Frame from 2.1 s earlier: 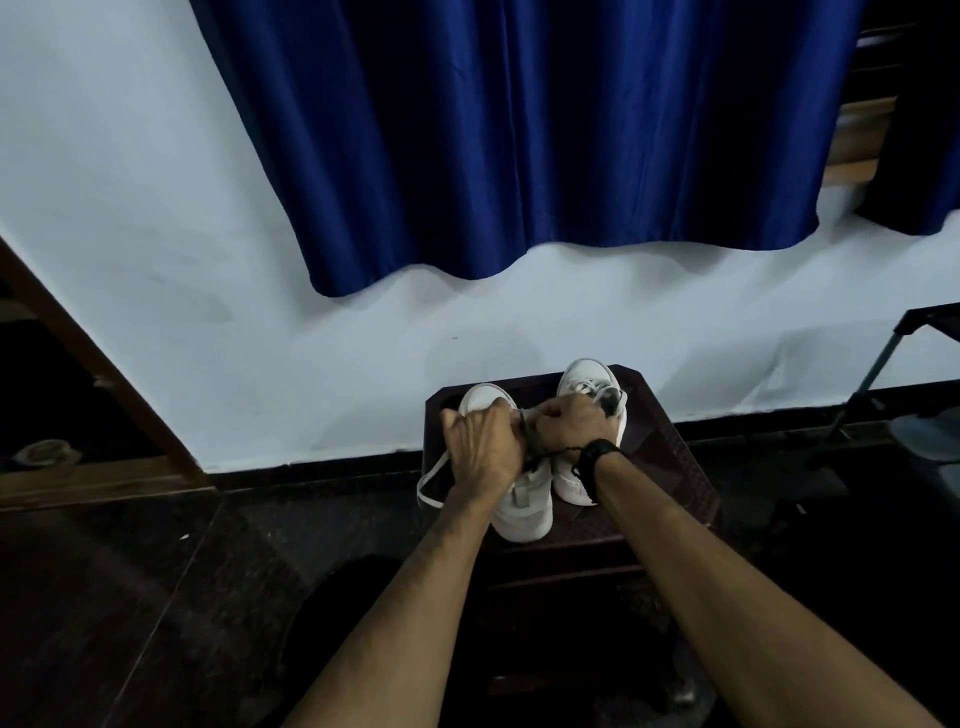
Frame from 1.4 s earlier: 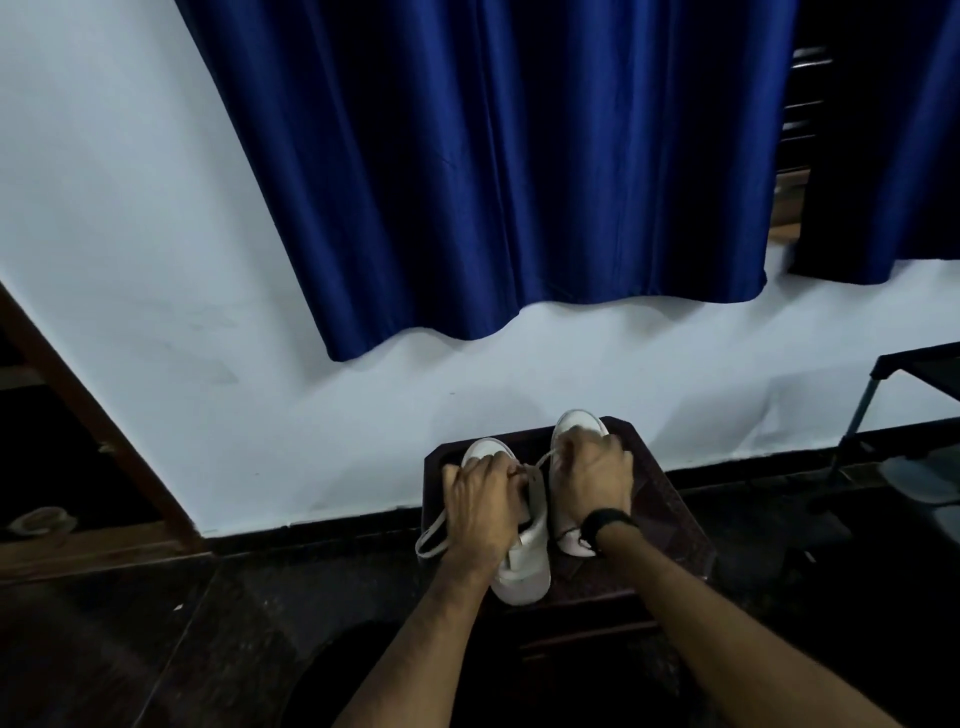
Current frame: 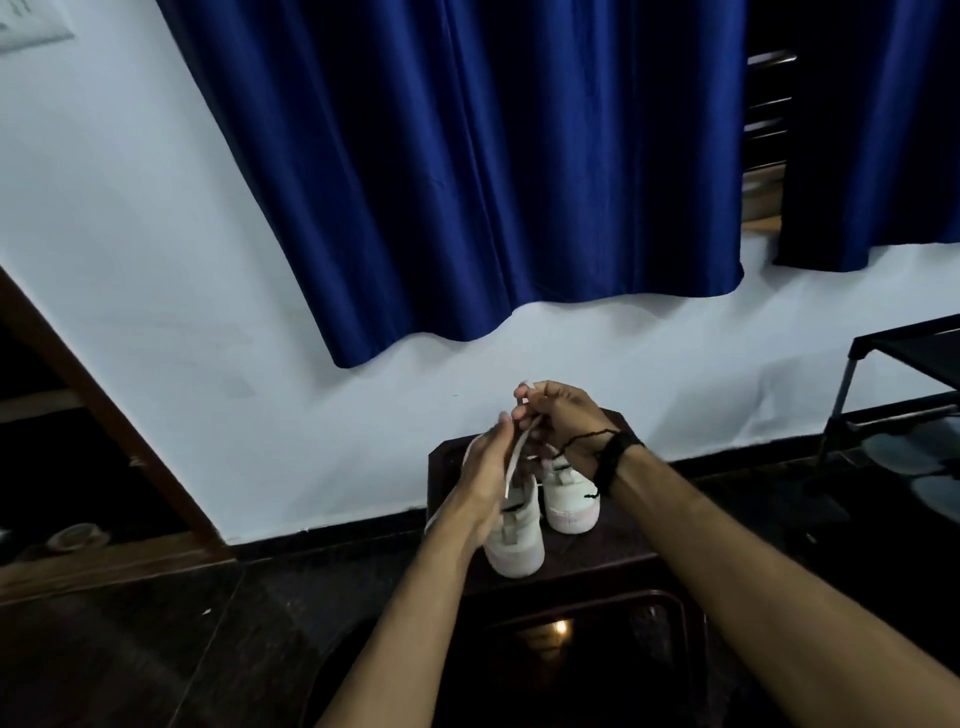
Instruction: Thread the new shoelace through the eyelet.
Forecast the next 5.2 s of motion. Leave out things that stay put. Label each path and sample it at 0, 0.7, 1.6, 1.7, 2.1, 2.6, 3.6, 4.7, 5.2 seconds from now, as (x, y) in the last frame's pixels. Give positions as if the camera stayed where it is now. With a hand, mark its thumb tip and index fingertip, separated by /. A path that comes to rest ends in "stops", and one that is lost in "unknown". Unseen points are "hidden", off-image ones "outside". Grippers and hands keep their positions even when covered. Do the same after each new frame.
white sneaker: (509, 510) (501, 507) (499, 496) (498, 496) (499, 499) (495, 496) (494, 502) (494, 503) (495, 510)
white shoelace: (519, 450) (478, 461) (472, 474) (470, 474) (466, 477) (440, 483) (439, 539) (423, 486) (438, 496)
left hand: (509, 415)/(543, 434) (472, 440)/(468, 473) (460, 488)/(462, 483) (460, 489)/(462, 483) (461, 480)/(465, 479) (383, 491)/(381, 490) (435, 556)/(444, 562) (363, 468)/(359, 489) (388, 448)/(393, 452)
right hand: (531, 397)/(519, 399) (486, 468)/(470, 456) (470, 469)/(489, 474) (472, 467)/(490, 474) (469, 467)/(479, 469) (468, 472)/(483, 471) (465, 474)/(489, 467) (465, 476)/(470, 460) (445, 498)/(433, 519)

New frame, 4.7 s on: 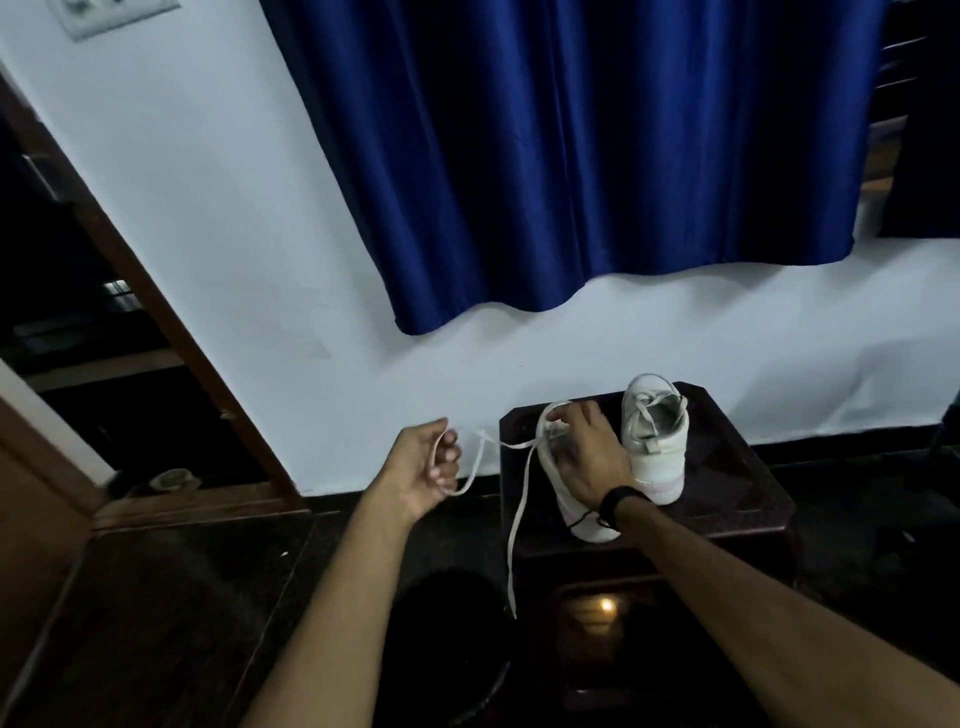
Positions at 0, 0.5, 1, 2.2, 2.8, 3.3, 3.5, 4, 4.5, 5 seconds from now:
white shoelace: (507, 446) (523, 455) (537, 500) (517, 494) (518, 486) (520, 485) (522, 483) (520, 481) (637, 400) (622, 408)
left hand: (448, 425)/(446, 444) (472, 407)/(479, 410) (589, 403)/(601, 439) (583, 433)/(582, 435) (586, 431)/(586, 438) (588, 427)/(584, 440) (586, 430)/(586, 437) (592, 426)/(587, 438) (607, 425)/(558, 405) (560, 454)/(538, 440)
right hand: (546, 440)/(550, 424) (531, 458)/(519, 478) (581, 426)/(581, 434) (610, 429)/(611, 439) (593, 434)/(597, 427) (609, 433)/(603, 428) (596, 428)/(603, 426) (610, 417)/(613, 423) (710, 315)/(703, 316) (672, 293)/(679, 311)

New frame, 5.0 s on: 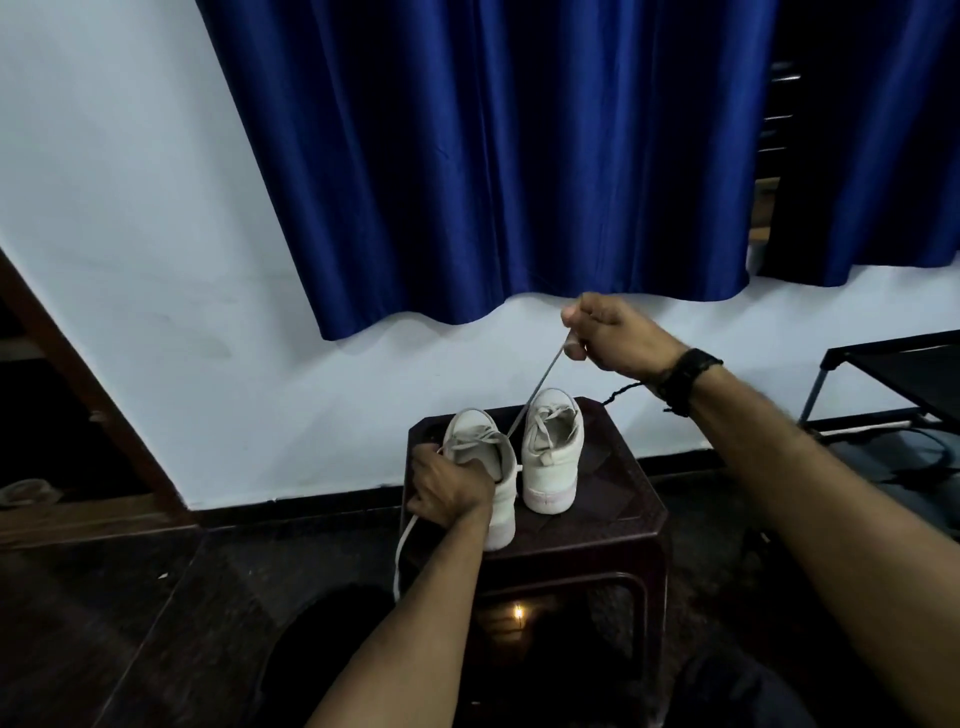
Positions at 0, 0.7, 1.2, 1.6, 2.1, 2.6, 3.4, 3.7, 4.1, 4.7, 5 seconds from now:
white sneaker: (482, 474) (480, 489) (480, 489) (480, 489) (479, 495) (478, 481) stops
white shoelace: (519, 420) (464, 443) (473, 425) (480, 411) (471, 372) (469, 379) (452, 376) (453, 427) (465, 453) (469, 444) (470, 445)
left hand: (462, 464)/(441, 451) (390, 358)/(383, 378) (453, 277)/(437, 289) (479, 258)/(472, 269) (464, 246)/(464, 249) (455, 219)/(459, 225) (454, 222)/(451, 230) (460, 223)/(455, 231) (406, 394)/(383, 384) (441, 430)/(447, 450) (443, 410)/(450, 439)
right hand: (563, 313)/(568, 330) (498, 261)/(506, 286) (475, 210)/(478, 232) (471, 214)/(474, 233) (456, 419)/(473, 417) (448, 474)/(454, 432) (466, 269)/(445, 277) (471, 297)/(457, 308) (482, 439)/(504, 450) (475, 464)/(470, 475) (474, 451)/(475, 473)

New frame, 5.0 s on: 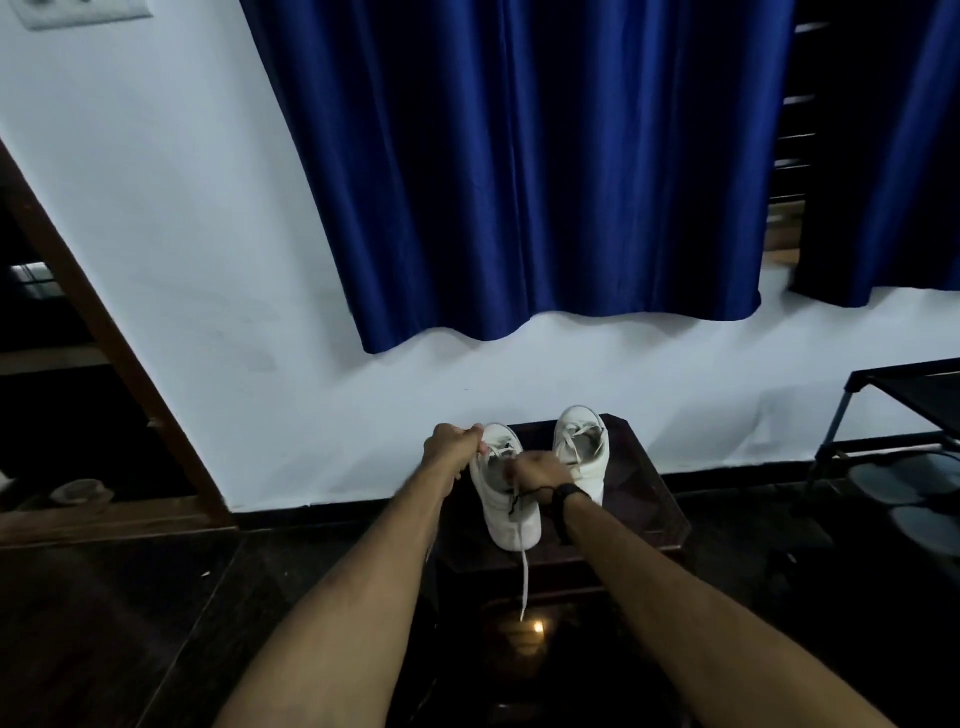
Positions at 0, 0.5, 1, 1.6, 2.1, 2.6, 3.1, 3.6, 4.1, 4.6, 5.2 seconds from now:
white shoelace: (504, 458) (494, 435) (501, 409) (505, 405) (498, 391) (506, 409) (500, 417) (496, 435) (495, 450) (490, 451) (499, 454)
left hand: (479, 425)/(486, 452) (482, 316)/(461, 322) (510, 304)/(492, 304) (513, 292)/(511, 298) (464, 297)/(463, 311) (457, 405)/(451, 399) (502, 404)/(508, 405) (507, 411)/(496, 413) (494, 460)/(492, 455) (488, 481)/(497, 472) (493, 481)/(493, 475)
right hand: (508, 464)/(509, 483) (502, 322)/(510, 341) (502, 283)/(523, 288) (495, 260)/(510, 270) (496, 363)/(485, 385) (509, 375)/(491, 370) (515, 386)/(501, 384) (488, 442)/(487, 429) (505, 441)/(508, 453) (497, 481)/(496, 468) (497, 477)/(508, 466)

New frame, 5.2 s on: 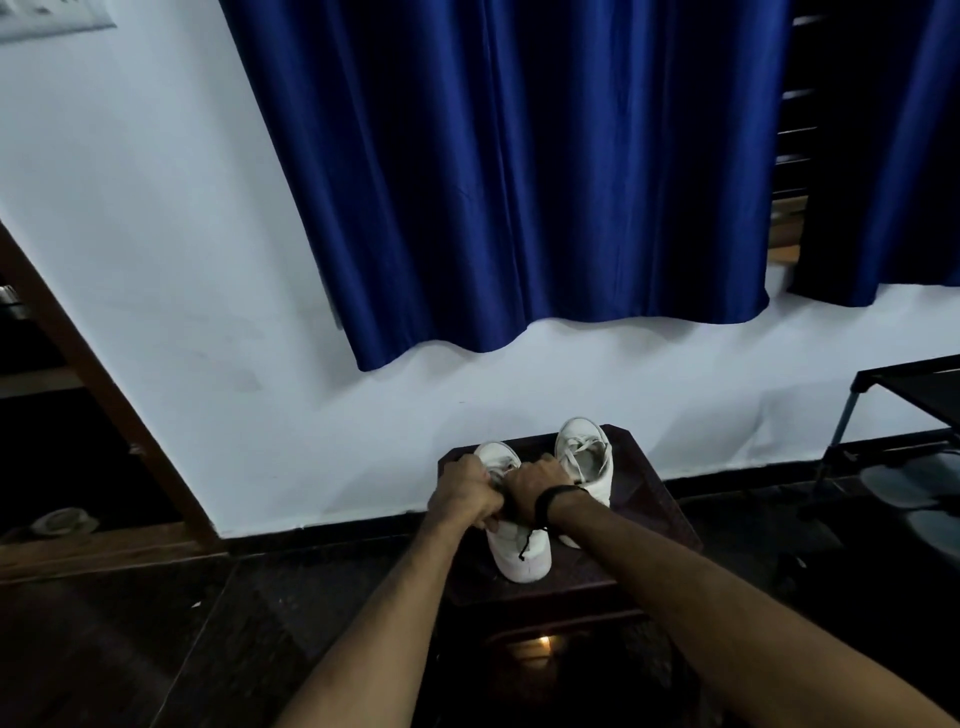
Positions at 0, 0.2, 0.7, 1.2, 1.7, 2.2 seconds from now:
white sneaker: (511, 513) (512, 511) (515, 511) (506, 505) (508, 500) (742, 387)
white sneaker: (583, 473) (583, 473) (583, 473) (564, 496) (568, 497) (831, 394)
white shoelace: (498, 474) (509, 467) (505, 465) (502, 472) (504, 471) (750, 357)
left hand: (493, 505)/(493, 497) (495, 478)/(489, 463) (513, 509)/(513, 507) (531, 537)/(523, 529) (519, 530)/(528, 520) (728, 440)/(754, 428)
right hand: (497, 499)/(508, 486) (502, 499)/(519, 488) (522, 476)/(534, 483) (575, 519)/(574, 519) (569, 530)/(565, 502) (803, 437)/(801, 411)

